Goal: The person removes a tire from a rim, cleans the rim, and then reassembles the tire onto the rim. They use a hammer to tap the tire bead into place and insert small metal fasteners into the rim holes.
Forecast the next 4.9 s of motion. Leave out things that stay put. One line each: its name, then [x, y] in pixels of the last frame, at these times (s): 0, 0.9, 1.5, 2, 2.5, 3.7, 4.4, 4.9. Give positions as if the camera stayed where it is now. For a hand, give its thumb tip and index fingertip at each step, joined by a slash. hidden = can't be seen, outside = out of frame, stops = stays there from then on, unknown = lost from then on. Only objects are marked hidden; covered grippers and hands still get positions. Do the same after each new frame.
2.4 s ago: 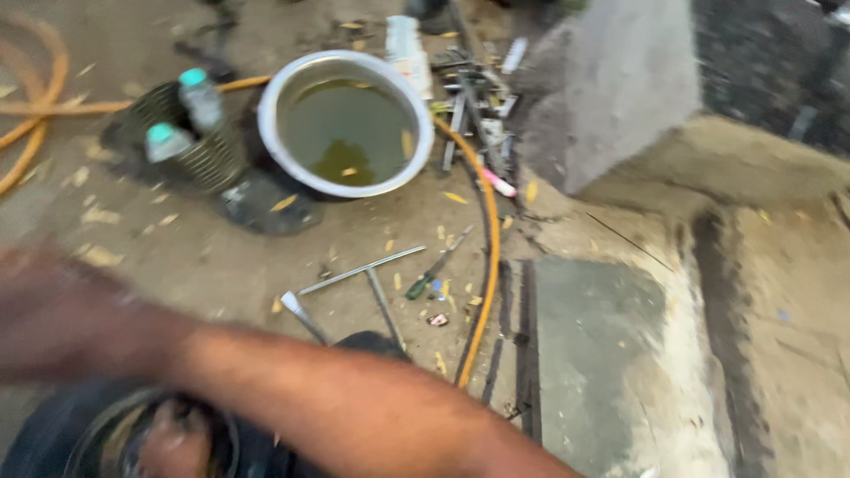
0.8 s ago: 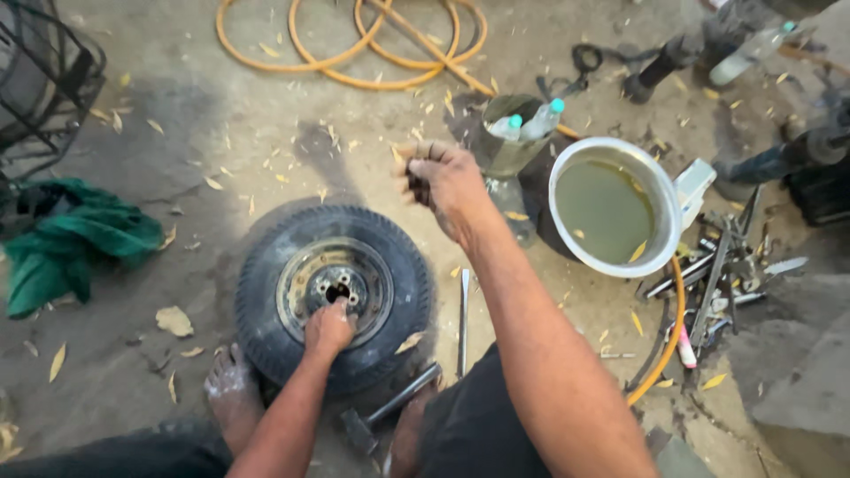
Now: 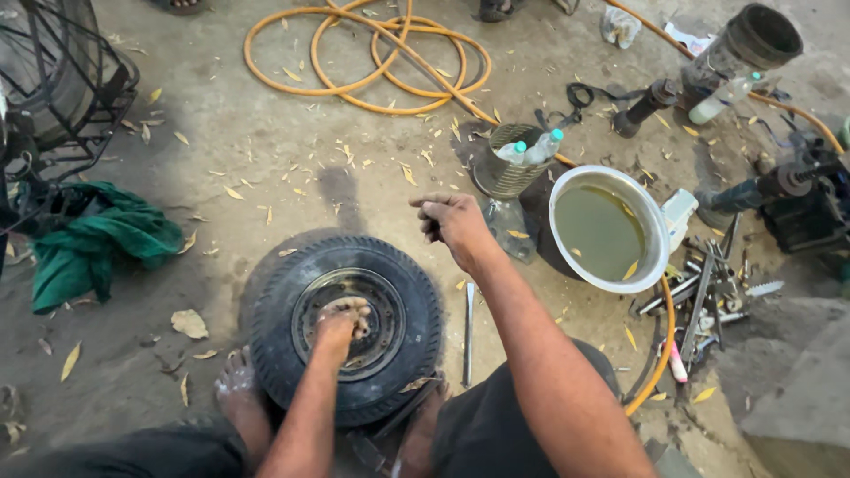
small metal nuts: [356, 319] [366, 329] [368, 328] hidden hidden hidden [349, 294] [311, 286]
left hand: [359, 309]/[365, 303] [365, 313]/[364, 315] [369, 314]/[366, 318] [375, 296]/[374, 293] [378, 291]/[376, 294] [384, 300]/[372, 297] [342, 286]/[347, 275] [293, 264]/[305, 268]
right hand: [424, 208]/[412, 206] [373, 297]/[376, 294] [382, 308]/[383, 307] [475, 224]/[479, 223] [426, 261]/[435, 255] [424, 253]/[433, 247] [463, 249]/[450, 244] [409, 285]/[411, 285]

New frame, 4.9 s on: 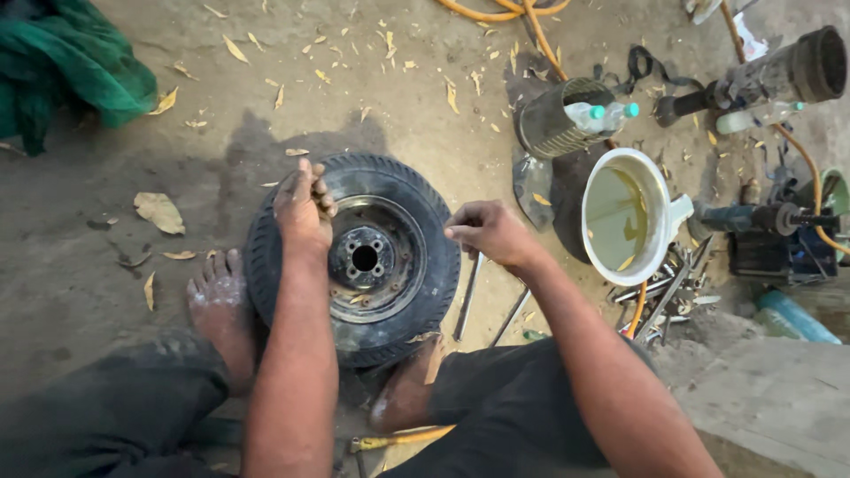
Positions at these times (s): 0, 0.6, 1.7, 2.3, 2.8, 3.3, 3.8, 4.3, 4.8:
small metal nuts: [319, 197] [328, 212] hidden hidden hidden hidden hidden hidden hidden
left hand: [303, 164]/[315, 172] [331, 193]/[334, 189] [357, 224]/[345, 220] stops
right hand: [448, 233]/[448, 233] [364, 207]/[372, 210] [616, 178]/[600, 189] [547, 174]/[550, 185] [528, 176]/[534, 182] [524, 175]/[530, 181] [524, 178]/[530, 184] stops

